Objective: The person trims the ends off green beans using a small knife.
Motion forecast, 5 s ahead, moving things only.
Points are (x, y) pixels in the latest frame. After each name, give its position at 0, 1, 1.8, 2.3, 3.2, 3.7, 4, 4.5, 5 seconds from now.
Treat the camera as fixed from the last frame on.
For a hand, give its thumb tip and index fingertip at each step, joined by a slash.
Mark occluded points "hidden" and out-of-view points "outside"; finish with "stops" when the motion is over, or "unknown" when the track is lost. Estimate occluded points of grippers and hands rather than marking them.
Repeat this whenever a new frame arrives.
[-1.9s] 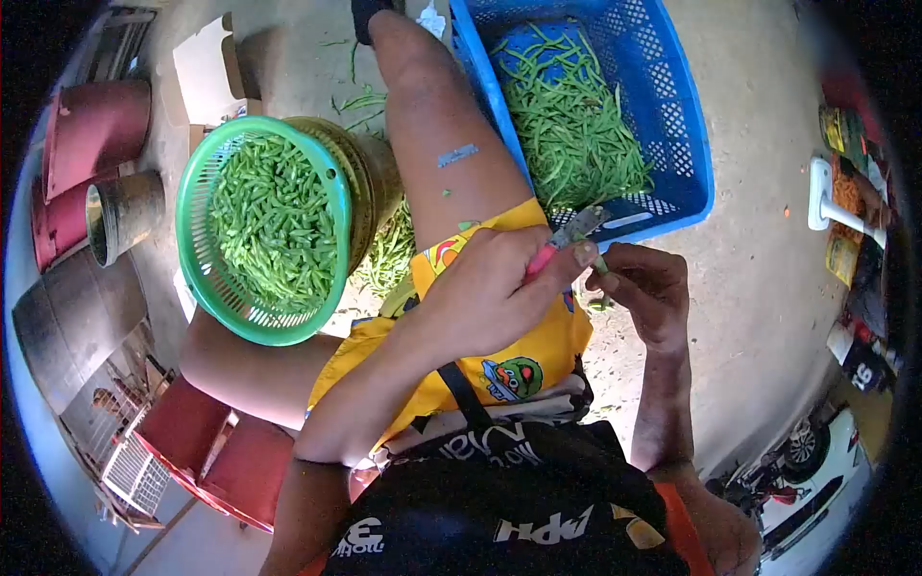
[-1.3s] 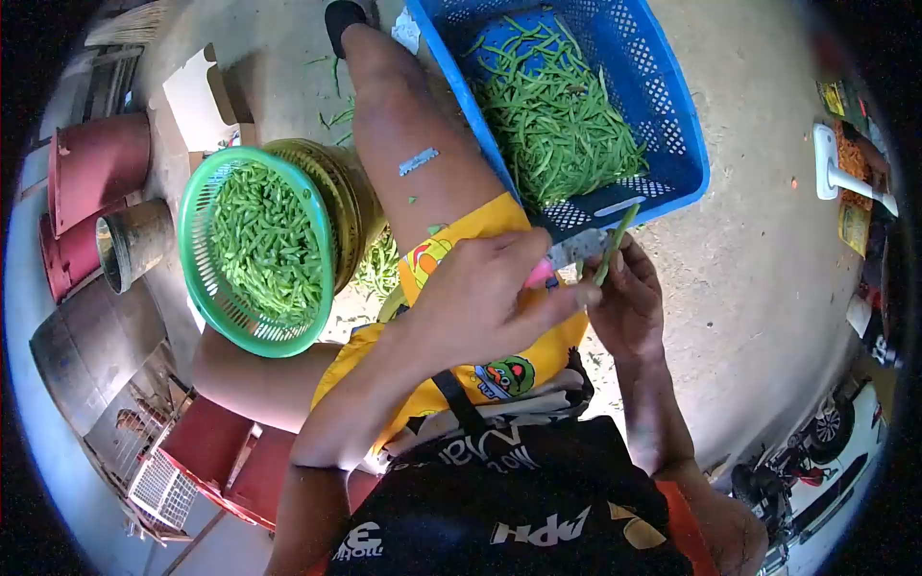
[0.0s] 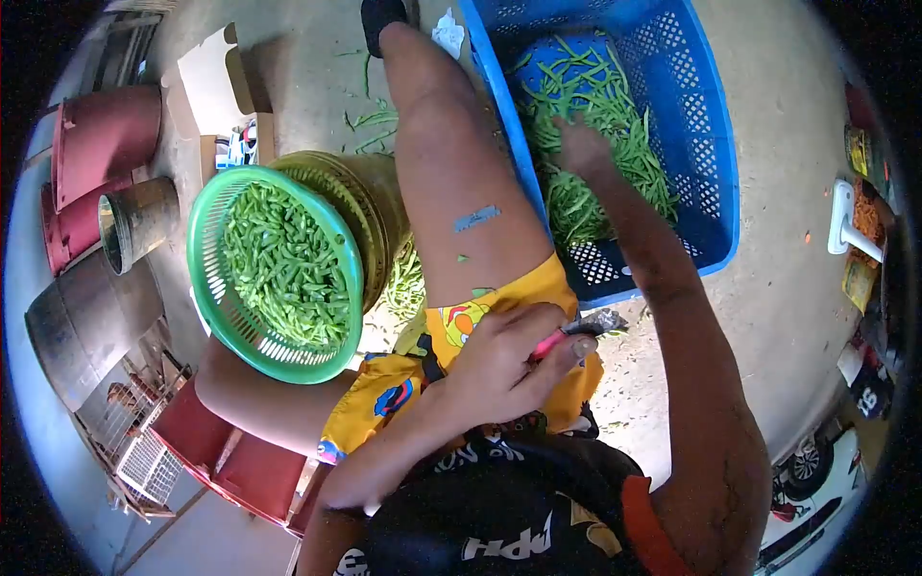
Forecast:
small knife with pink-red handle: (576, 330) (570, 306) (572, 300) (573, 295) (567, 290) (575, 290) (595, 312) (616, 324) (649, 342)
small bunch of green beans: hidden (642, 106) (624, 139) hidden hidden (663, 178) (671, 327) (688, 311) (667, 325)
left hand: (581, 353)/(554, 350) (573, 316)/(553, 332) (562, 309)/(555, 327) (566, 306)/(547, 323) (552, 297)/(554, 319) (555, 303)/(556, 333) (610, 349)/(562, 340) (629, 368)/(579, 348) (646, 377)/(617, 347)
right hand: (566, 157)/(561, 119) (629, 102)/(636, 101) (607, 145)/(609, 133) (607, 142)/(625, 142) (626, 112)/(648, 114) (633, 170)/(642, 164) (630, 334)/(649, 321) (693, 299)/(686, 286) (675, 308)/(657, 295)

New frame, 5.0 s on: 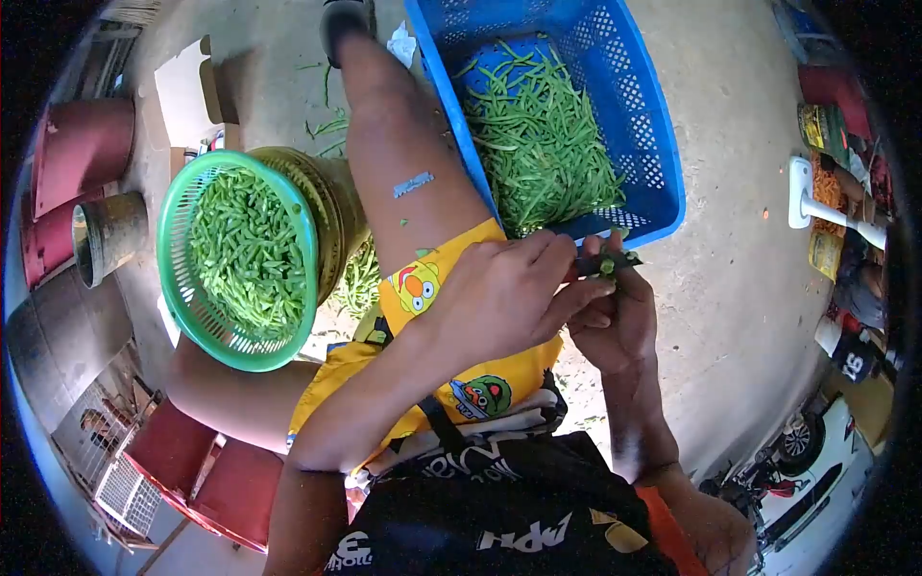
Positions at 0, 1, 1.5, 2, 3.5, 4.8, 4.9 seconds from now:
small knife with pink-red handle: (591, 265) (582, 254) (548, 210) (471, 212) (577, 253) (514, 273) (516, 263)
small bunch of green beans: (612, 262) (627, 293) (623, 168) (600, 157) (600, 256) hidden hidden
left hand: (595, 301)/(560, 274) (587, 297)/(583, 273) (579, 254)/(556, 174) (499, 228)/(483, 235) (581, 280)/(541, 267) (513, 286)/(505, 278) (515, 275)/(508, 272)
right hand: (618, 247)/(596, 233) (612, 290)/(605, 292) (628, 154)/(621, 155) (583, 165)/(593, 162) (600, 249)/(576, 251) (592, 175)/(588, 171) (583, 169)/(579, 160)

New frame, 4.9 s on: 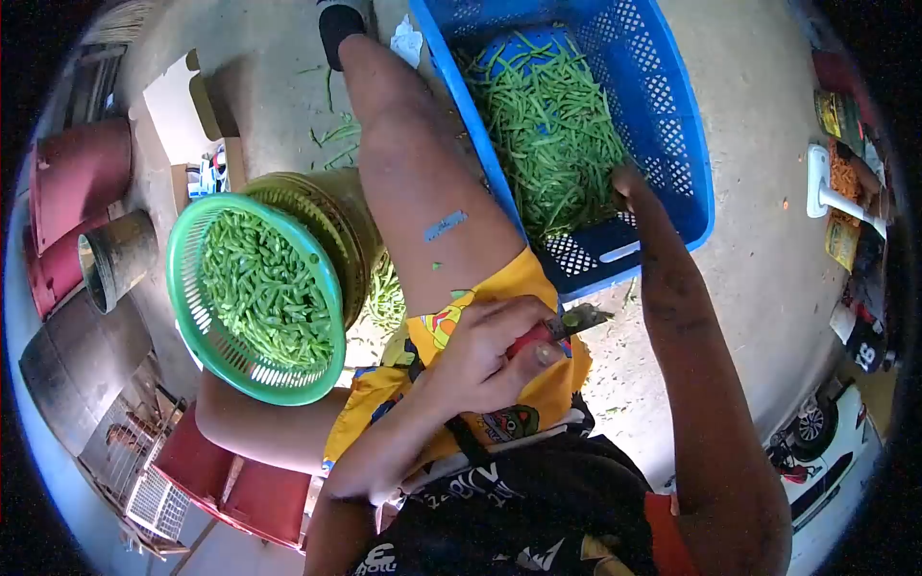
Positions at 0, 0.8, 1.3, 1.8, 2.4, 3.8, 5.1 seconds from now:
small knife with pink-red handle: (556, 328) (495, 304) (508, 301) (489, 309) (491, 300) (588, 359) (579, 326)
left hand: (557, 349)/(547, 331) (461, 316)/(523, 321) (469, 317)/(529, 319) (452, 316)/(518, 315) (457, 319)/(519, 325) (595, 386)/(567, 368) (577, 347)/(559, 344)
right hand: (605, 164)/(600, 154) (625, 144)/(614, 148) (559, 131)/(560, 147) (508, 109)/(522, 100) (487, 124)/(493, 131) (641, 327)/(623, 313) (563, 156)/(587, 163)

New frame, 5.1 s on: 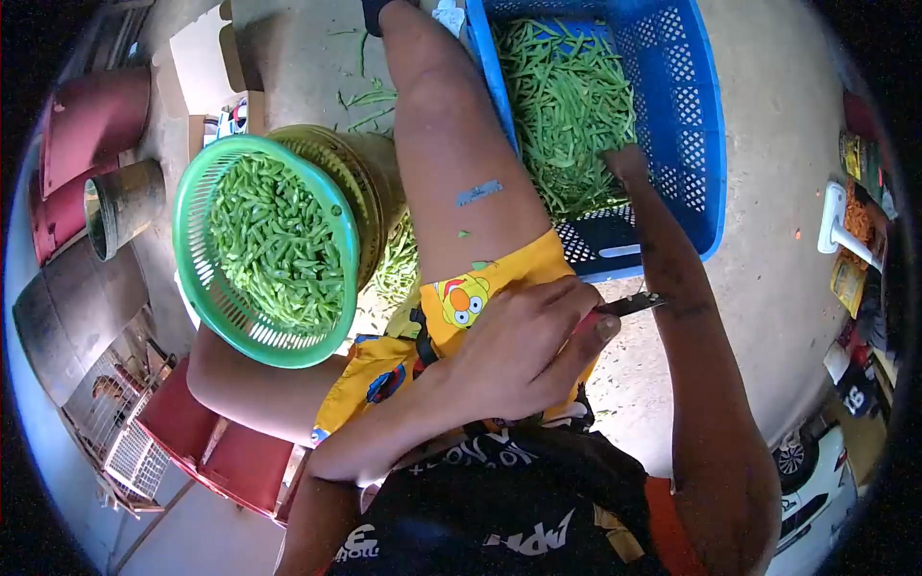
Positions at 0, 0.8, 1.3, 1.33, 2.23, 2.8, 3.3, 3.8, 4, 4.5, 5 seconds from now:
small knife with pink-red handle: (608, 310) (587, 257) (578, 269) (581, 275) (639, 341) (623, 341) (605, 318) (590, 282) (609, 299) (638, 331) (621, 326)
small bunch of green beans: hidden (634, 156) (663, 297) (663, 303) (639, 350) (612, 185) (637, 223) (677, 297) (680, 339) (664, 356) (675, 320)
left hand: (605, 330)/(585, 325) (575, 278)/(578, 282) (601, 286)/(580, 304) (602, 289)/(579, 308) (630, 370)/(607, 348) (605, 354)/(583, 351) (579, 330)/(570, 340) (610, 302)/(569, 319) (628, 323)/(584, 332) (637, 346)/(604, 350) (635, 376)/(592, 349)
right hand: (590, 151)/(612, 161) (623, 157)/(626, 159) (623, 296)/(612, 276) (622, 302)/(613, 281) (655, 331)/(638, 308) (606, 176)/(605, 173) (609, 207)/(607, 201) (639, 301)/(646, 279) (638, 339)/(647, 321) (625, 346)/(635, 333) (698, 287)/(686, 282)

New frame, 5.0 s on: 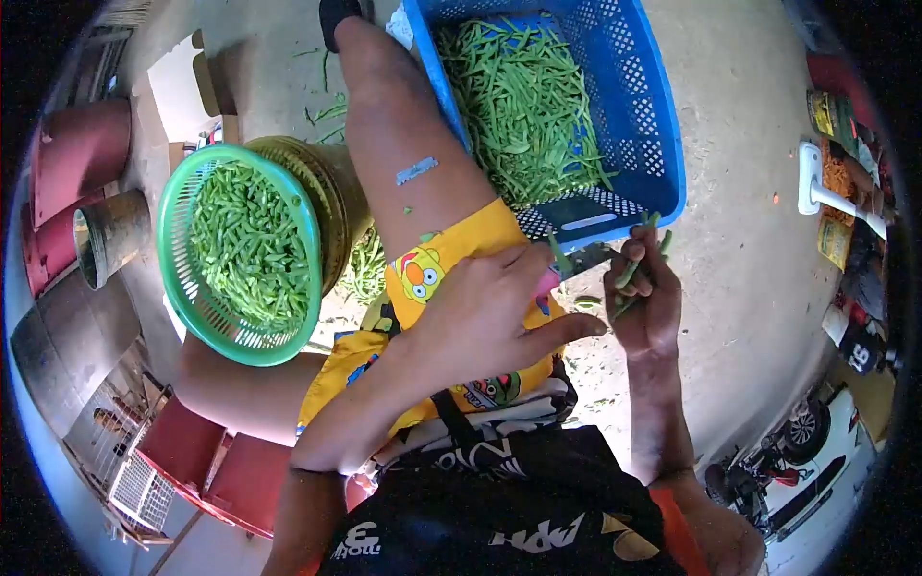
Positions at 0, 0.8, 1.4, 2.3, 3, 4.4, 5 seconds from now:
small knife with pink-red handle: (566, 268) (584, 276) (535, 212) (582, 279) (565, 264) (547, 243) (601, 303)
small bunch of green beans: (637, 269) (589, 133) (606, 135) (616, 262) (587, 142) (620, 229) (648, 250)
left hand: (589, 317)/(541, 296) (573, 295)/(541, 291) (513, 233)/(514, 240) (589, 314)/(548, 290) (568, 284)/(532, 279) (562, 264)/(523, 272) (592, 319)/(582, 289)
right hand: (656, 234)/(640, 228) (573, 146)/(582, 145) (583, 127)/(580, 130) (620, 221)/(600, 230) (580, 111)/(579, 121) (593, 221)/(598, 213) (666, 206)/(644, 206)

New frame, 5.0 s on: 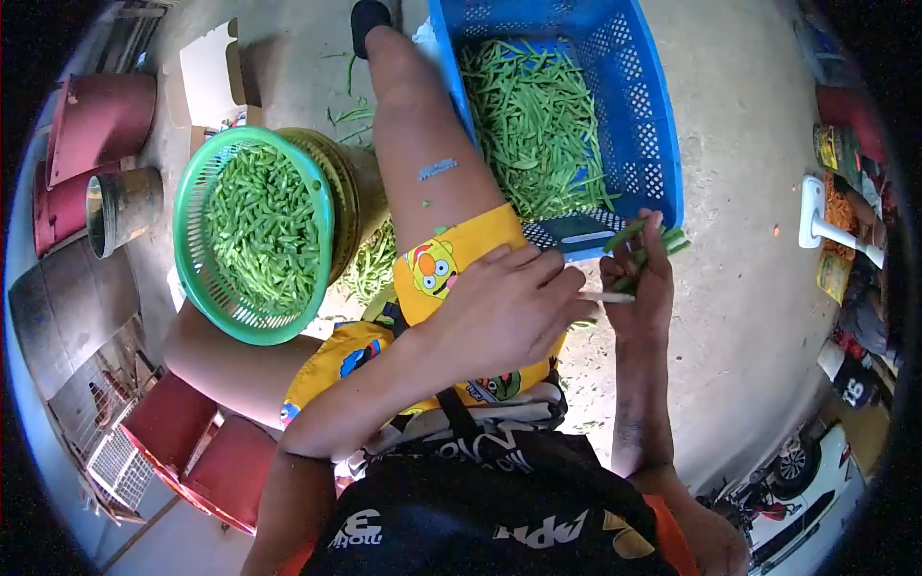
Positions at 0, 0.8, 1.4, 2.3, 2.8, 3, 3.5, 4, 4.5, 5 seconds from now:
small knife with pink-red handle: (591, 297) (494, 307) (263, 313) (224, 285) (209, 279) (220, 290) (222, 284) (204, 267) (222, 284) (222, 283)
small bunch of green beans: (640, 256) (640, 338) (366, 329) (270, 288) (260, 286) (261, 284) (258, 282) (255, 263) (252, 286) (276, 280)
left hand: (581, 311)/(573, 283) (467, 309)/(461, 280) (263, 314)/(253, 294) (222, 287)/(217, 269) (217, 292)/(210, 274) (224, 297)/(213, 273) (226, 292)/(217, 271) (204, 275)/(192, 245) (221, 291)/(220, 266) (224, 292)/(219, 271)
right hand: (658, 216)/(637, 216) (648, 302)/(642, 293) (343, 311)/(344, 308) (260, 278)/(267, 281) (251, 280)/(258, 280) (251, 278)/(258, 277) (250, 279)/(252, 272) (234, 244)/(238, 247) (234, 273)/(240, 275) (262, 272)/(264, 270)

